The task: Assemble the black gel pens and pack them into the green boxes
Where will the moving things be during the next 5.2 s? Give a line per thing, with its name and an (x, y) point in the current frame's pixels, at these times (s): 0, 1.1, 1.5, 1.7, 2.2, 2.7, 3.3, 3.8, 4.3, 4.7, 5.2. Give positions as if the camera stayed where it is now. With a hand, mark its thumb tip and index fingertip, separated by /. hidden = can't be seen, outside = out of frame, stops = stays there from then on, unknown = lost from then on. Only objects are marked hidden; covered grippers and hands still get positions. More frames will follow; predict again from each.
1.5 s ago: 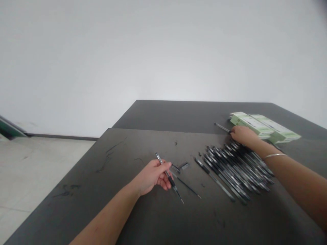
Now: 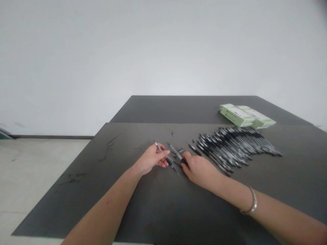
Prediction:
left hand: (171, 151)/(165, 150) (172, 151)/(161, 141) (167, 156)/(163, 144) (164, 162)/(171, 149) (171, 162)/(184, 158) (169, 152)/(177, 151) (166, 137)/(171, 135) (170, 126)/(173, 124) (171, 123)/(174, 122) stops
right hand: (184, 164)/(185, 162) (200, 184)/(192, 177) (204, 176)/(200, 180) (205, 177)/(201, 181) (205, 177)/(201, 182) (204, 177)/(200, 181) (203, 178)/(199, 181) (202, 178)/(198, 182) (201, 179)/(196, 180) (202, 179)/(197, 180) (203, 175)/(198, 177)

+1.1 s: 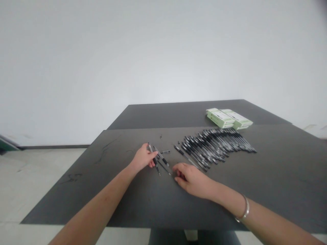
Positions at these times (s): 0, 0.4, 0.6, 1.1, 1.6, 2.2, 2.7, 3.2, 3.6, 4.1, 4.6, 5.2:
pen ink refill: (163, 167) (163, 167) (163, 167) (164, 168) (167, 160) hidden hidden hidden hidden hidden hidden hidden
left hand: (159, 152)/(151, 144) (154, 157)/(152, 147) (151, 162)/(157, 150) (157, 162)/(169, 158) (156, 154)/(165, 152) (156, 141)/(161, 139) (160, 131)/(164, 129) (162, 128)/(165, 127) (162, 128)/(165, 126) (162, 129)/(165, 125) (179, 144)/(184, 140) (184, 152)/(190, 153)
right hand: (179, 180)/(173, 174) (183, 172)/(180, 176) (184, 173)/(180, 177) (184, 173)/(180, 177) (183, 173)/(180, 177) (182, 174)/(179, 177) (182, 174)/(178, 178) (181, 175)/(177, 177) (181, 175)/(177, 176) (182, 171)/(178, 173) (195, 149)/(190, 150) (224, 119)/(229, 117)

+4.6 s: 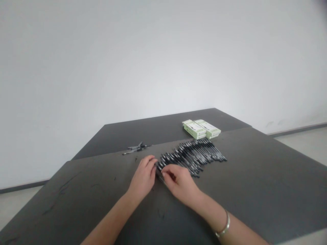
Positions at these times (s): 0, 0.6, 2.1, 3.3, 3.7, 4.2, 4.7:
green and white pen box: (194, 127) (193, 127) (167, 149) (166, 169) (166, 169) (154, 158) (153, 157)
left hand: (154, 168)/(159, 162) (156, 180)/(163, 178) (154, 179)/(148, 163) (155, 186)/(154, 163) (154, 186)/(154, 163) (149, 175)/(143, 157) (149, 174)/(142, 157)
right hand: (167, 174)/(162, 175) (197, 132)/(202, 130) (176, 159)/(178, 153) (182, 167)/(181, 153) (181, 162)/(180, 160) (172, 178)/(171, 179) (172, 185)/(174, 187)

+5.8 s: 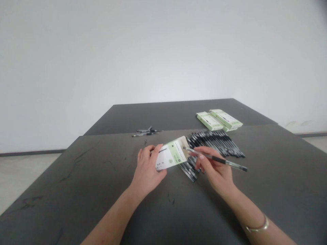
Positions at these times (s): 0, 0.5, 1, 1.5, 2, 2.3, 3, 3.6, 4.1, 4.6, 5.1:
green and white pen box: (172, 154) (173, 152) (173, 154) (174, 155) (172, 155) (172, 155) (171, 154) (168, 148) (167, 147) (164, 146) (170, 153)
capped black gel pen: (217, 159) (214, 156) (206, 154) (194, 155) (189, 156) (188, 155) hidden hidden hidden hidden hidden
capped black gel pen: hidden hidden hidden hidden hidden hidden hidden (182, 166) (179, 166) (192, 160) (216, 153)
left hand: (160, 168)/(162, 146) (159, 167)/(161, 146) (160, 167)/(163, 146) (160, 167)/(163, 147) (159, 167)/(163, 147) (159, 167)/(163, 147) (159, 166)/(162, 146) (157, 162)/(156, 143) (156, 161)/(155, 142) (156, 160)/(154, 142) (158, 165)/(160, 146)
right hand: (201, 157)/(197, 150) (199, 155)/(194, 155) (195, 154)/(194, 153) (196, 152)/(198, 152) (194, 154)/(191, 152) (193, 157)/(189, 153) (192, 158)/(190, 158) (185, 170)/(185, 169) (187, 172)/(188, 174) (191, 164)/(192, 167) (206, 152)/(206, 151)

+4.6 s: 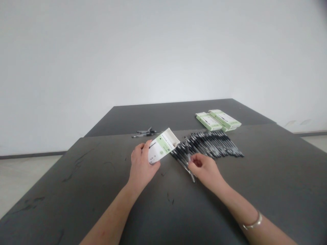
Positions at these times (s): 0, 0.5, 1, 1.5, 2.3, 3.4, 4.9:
green and white pen box: (162, 146) (169, 153) (170, 154) (171, 155) (171, 155) (171, 155) (168, 149)
capped black gel pen: (190, 159) (214, 152) (201, 154) (192, 155) (188, 155) (187, 154) hidden
left hand: (155, 160)/(153, 142) (157, 165)/(159, 146) (158, 167)/(161, 147) (158, 167)/(162, 147) (158, 167)/(162, 148) (158, 167)/(162, 147) (156, 162)/(156, 144)
right hand: (190, 163)/(191, 166) (204, 151)/(203, 151) (195, 152)/(194, 153) (200, 151)/(195, 150) (197, 151)/(196, 150) (191, 157)/(189, 150) (186, 166)/(186, 165)

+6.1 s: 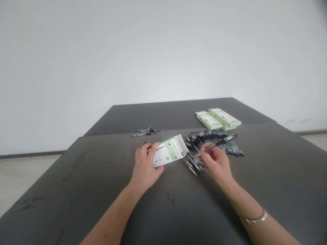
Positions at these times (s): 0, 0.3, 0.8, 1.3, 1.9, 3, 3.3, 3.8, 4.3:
green and white pen box: (169, 151) (171, 154) (172, 155) (171, 155) (171, 155) (170, 157) (170, 159) (170, 157) (169, 155)
capped black gel pen: (215, 146) (208, 152) (204, 154) (202, 154) (193, 154) (201, 165) (201, 167) (190, 164) (182, 158)
right hand: (199, 153)/(200, 152) (193, 154)/(194, 151) (195, 152)/(192, 152) (193, 153)/(193, 152) (191, 154)/(190, 153) (199, 173)/(200, 163) (197, 175)/(199, 165) (195, 172)/(194, 162) (192, 163)/(188, 154)

